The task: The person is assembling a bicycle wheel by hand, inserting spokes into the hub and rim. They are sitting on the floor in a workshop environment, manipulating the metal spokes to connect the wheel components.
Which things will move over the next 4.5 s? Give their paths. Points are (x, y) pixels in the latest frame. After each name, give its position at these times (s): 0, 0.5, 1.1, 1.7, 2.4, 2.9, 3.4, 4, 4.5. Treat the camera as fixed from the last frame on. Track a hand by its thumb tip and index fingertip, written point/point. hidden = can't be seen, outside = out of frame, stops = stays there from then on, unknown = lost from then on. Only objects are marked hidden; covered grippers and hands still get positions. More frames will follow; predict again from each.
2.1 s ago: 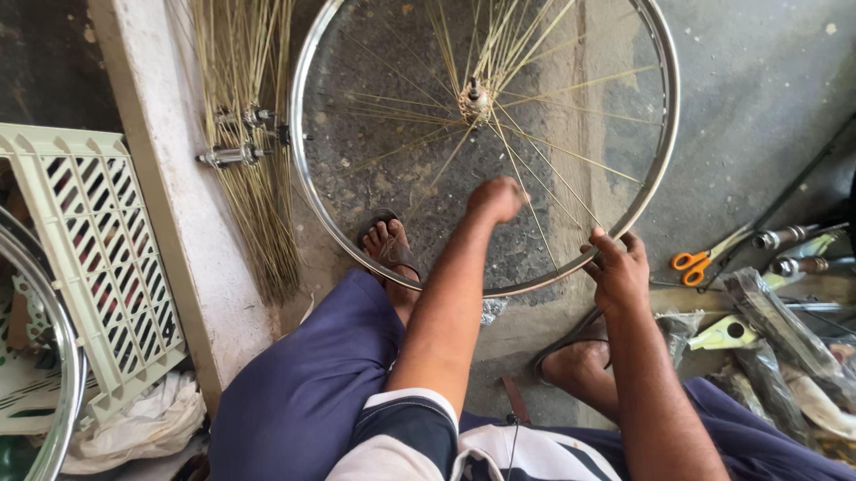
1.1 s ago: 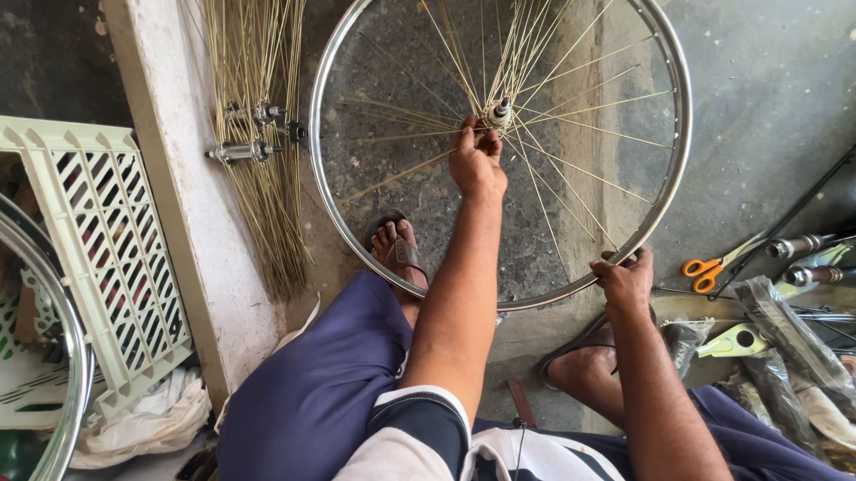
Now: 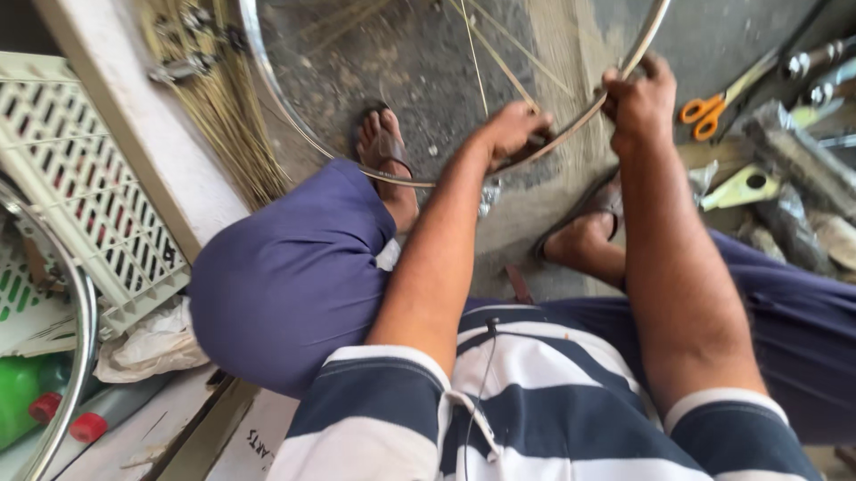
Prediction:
bicycle wheel with steel rim, hub and spokes: (455, 20) (439, 17) outside outside outside stops
left hand: (551, 117)/(550, 122) (572, 82)/(569, 95) (574, 78)/(572, 95) (582, 78)/(580, 96) (586, 69)/(584, 88) (588, 71)/(582, 85) (588, 72)/(582, 87) (587, 67)/(582, 86) (581, 66)/(581, 84)
right hand: (609, 77)/(632, 52) (530, 162)/(528, 152) (495, 201)/(489, 192) (490, 203)/(486, 197) (586, 146)/(587, 137) (603, 102)/(603, 95) (607, 84)/(593, 107) (606, 91)/(590, 99) (605, 90)/(594, 88)

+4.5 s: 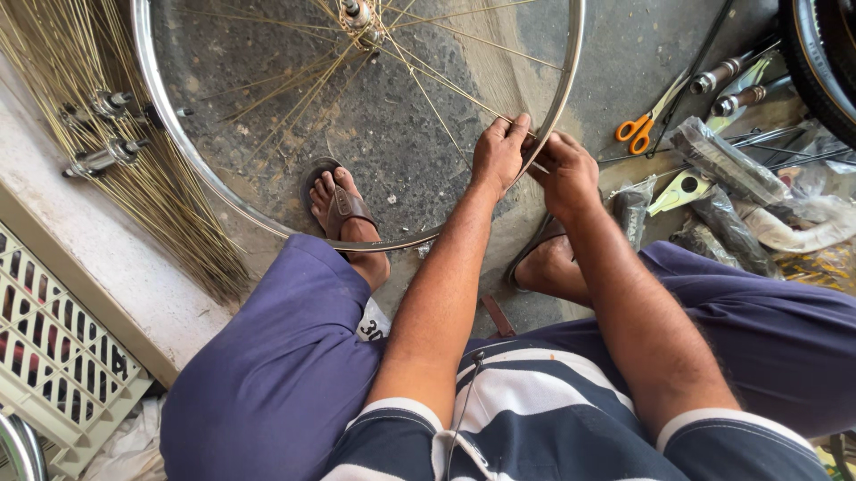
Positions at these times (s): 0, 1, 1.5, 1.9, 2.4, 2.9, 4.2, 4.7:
bicycle wheel with steel rim, hub and spokes: (361, 27) (359, 32) (356, 31) (375, 59) (386, 44) (377, 102) (364, 50) (369, 40)
left hand: (526, 115)/(529, 129) (537, 131)/(523, 137) (536, 128)/(527, 133) (542, 119)/(529, 123) (551, 126)/(540, 133) (490, 115)/(466, 103) (525, 129)/(523, 136) (532, 131)/(523, 134)
right hand: (553, 136)/(542, 134) (567, 126)/(543, 132) (568, 124)/(540, 124) (571, 118)/(533, 120) (569, 126)/(554, 133) (568, 53)/(558, 60) (430, 243)/(429, 237) (456, 233)/(454, 229)

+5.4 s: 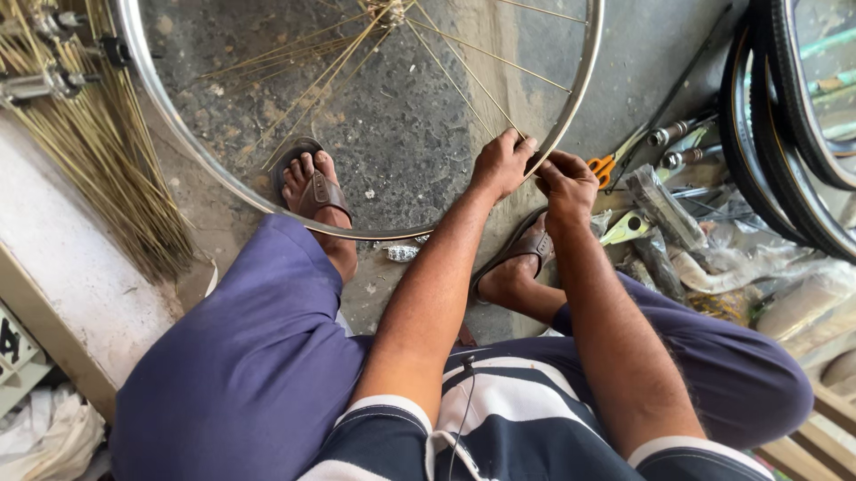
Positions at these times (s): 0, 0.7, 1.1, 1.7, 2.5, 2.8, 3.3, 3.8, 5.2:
bicycle wheel with steel rim, hub and spokes: (377, 16) (379, 18) (381, 15) (376, 3) outside outside outside stops
left hand: (534, 139)/(526, 144) (533, 140)/(522, 147) (532, 141)/(524, 149) (538, 140)/(531, 142) (543, 129)/(523, 140) (535, 118)/(538, 117) (545, 137)/(540, 131) (556, 136)/(546, 137) (547, 130)/(540, 133)
right hand: (545, 162)/(547, 156) (540, 161)/(557, 160) (540, 161)/(553, 158) (542, 156)/(542, 154) (546, 159)/(544, 146) (535, 165)/(543, 144) (545, 163)/(549, 141) (549, 163)/(559, 139) (545, 160)/(556, 133)

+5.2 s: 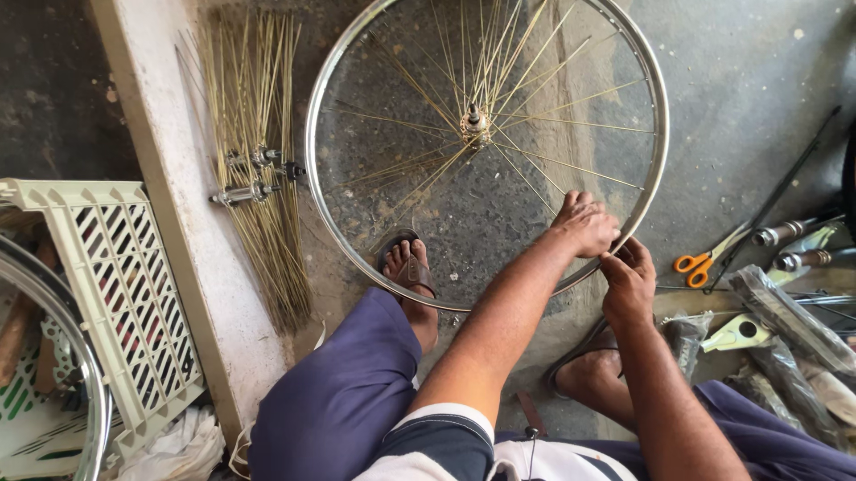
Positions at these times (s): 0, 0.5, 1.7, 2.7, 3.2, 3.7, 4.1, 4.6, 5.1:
bicycle wheel with steel rim, hub and spokes: (479, 128) (478, 131) (484, 131) (479, 123) (479, 126) (483, 128) (483, 139) (479, 143) (490, 149)
left hand: (611, 231)/(605, 234) (610, 232)/(603, 233) (524, 164)/(526, 160) (481, 174)/(467, 168) (521, 190)/(499, 188) (442, 131)/(448, 124) (432, 150)/(429, 143) (545, 226)/(547, 236) (577, 257)/(573, 263)
right hand: (607, 257)/(618, 234) (604, 257)/(615, 233) (573, 271)/(573, 270) (576, 257)/(577, 260) (590, 249)/(580, 253) (591, 253)/(587, 260) (592, 254)/(590, 261) (603, 247)/(588, 255) (654, 222)/(632, 229)

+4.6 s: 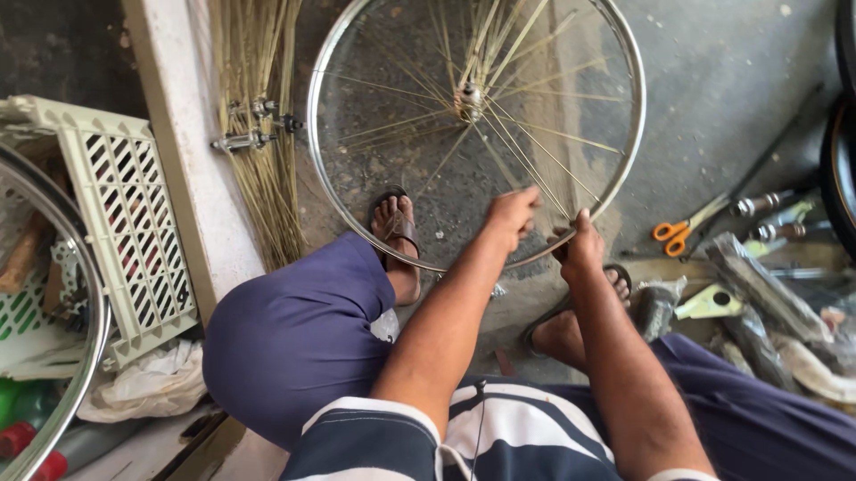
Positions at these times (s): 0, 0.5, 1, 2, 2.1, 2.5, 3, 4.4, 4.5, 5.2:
bicycle wheel with steel rim, hub and spokes: (471, 102) (486, 105) (453, 140) (451, 89) (456, 87) (462, 83) (468, 85) (498, 83) (492, 90) (484, 124)
left hand: (530, 187)/(531, 198) (558, 219)/(555, 225) (568, 196)/(568, 203) (577, 191)/(576, 202) (581, 191)/(577, 203) (581, 194)/(574, 203) (581, 197)/(578, 207) (596, 198)/(591, 206) (595, 200)/(583, 209) (597, 202)/(591, 208)
right hand: (585, 211)/(571, 220) (633, 185)/(613, 193) (517, 259)/(517, 251) (582, 245)/(581, 238) (598, 227)/(598, 219) (593, 215)/(609, 215) (590, 218)/(599, 213) (598, 214)/(605, 204) (599, 221)/(605, 209) (497, 292)/(500, 286)

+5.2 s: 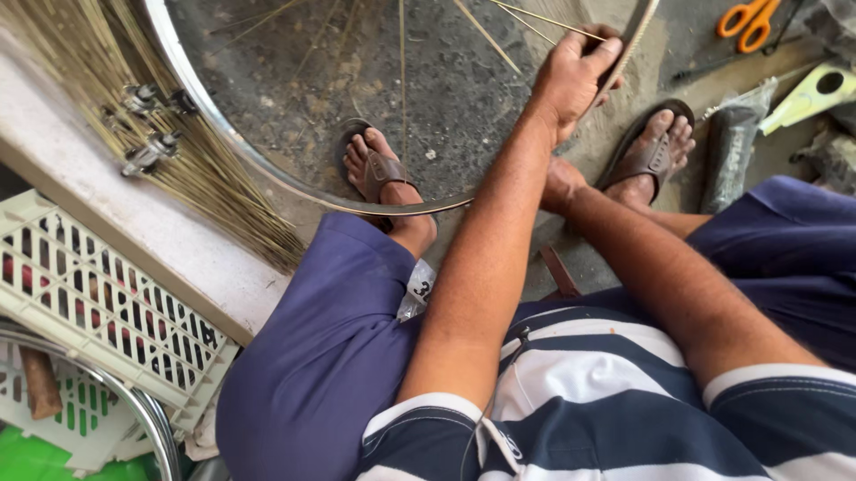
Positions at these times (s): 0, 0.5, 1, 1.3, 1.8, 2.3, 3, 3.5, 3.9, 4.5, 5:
bicycle wheel with steel rim, hub and spokes: (395, 27) (415, 20) (413, 22) (400, 44) (394, 66) (424, 79) (440, 32) stops
small clear packet of spoke nipples: (462, 208) (462, 208) (462, 208) (462, 208) (462, 208) (555, 158) (552, 131) (592, 141) (600, 137) (588, 140) (590, 137)
left hand: (621, 34)/(614, 43) (620, 38)/(612, 42) (618, 41)/(608, 50) (617, 37)/(603, 47) (614, 57)/(607, 60) (591, 64)/(580, 71) (541, 132)/(538, 127) (571, 132)/(575, 114) (579, 137)/(581, 112) (576, 128)/(579, 118) (578, 124)/(576, 109)
right hand: (520, 186)/(523, 176) (552, 164)/(558, 139) (560, 159)/(567, 131) (516, 191)/(514, 178) (524, 181)/(518, 168) (555, 146)/(553, 136) (564, 123)/(558, 114) (605, 123)/(593, 110) (598, 138)/(590, 112) (596, 126)/(585, 114) (593, 121)/(589, 111)

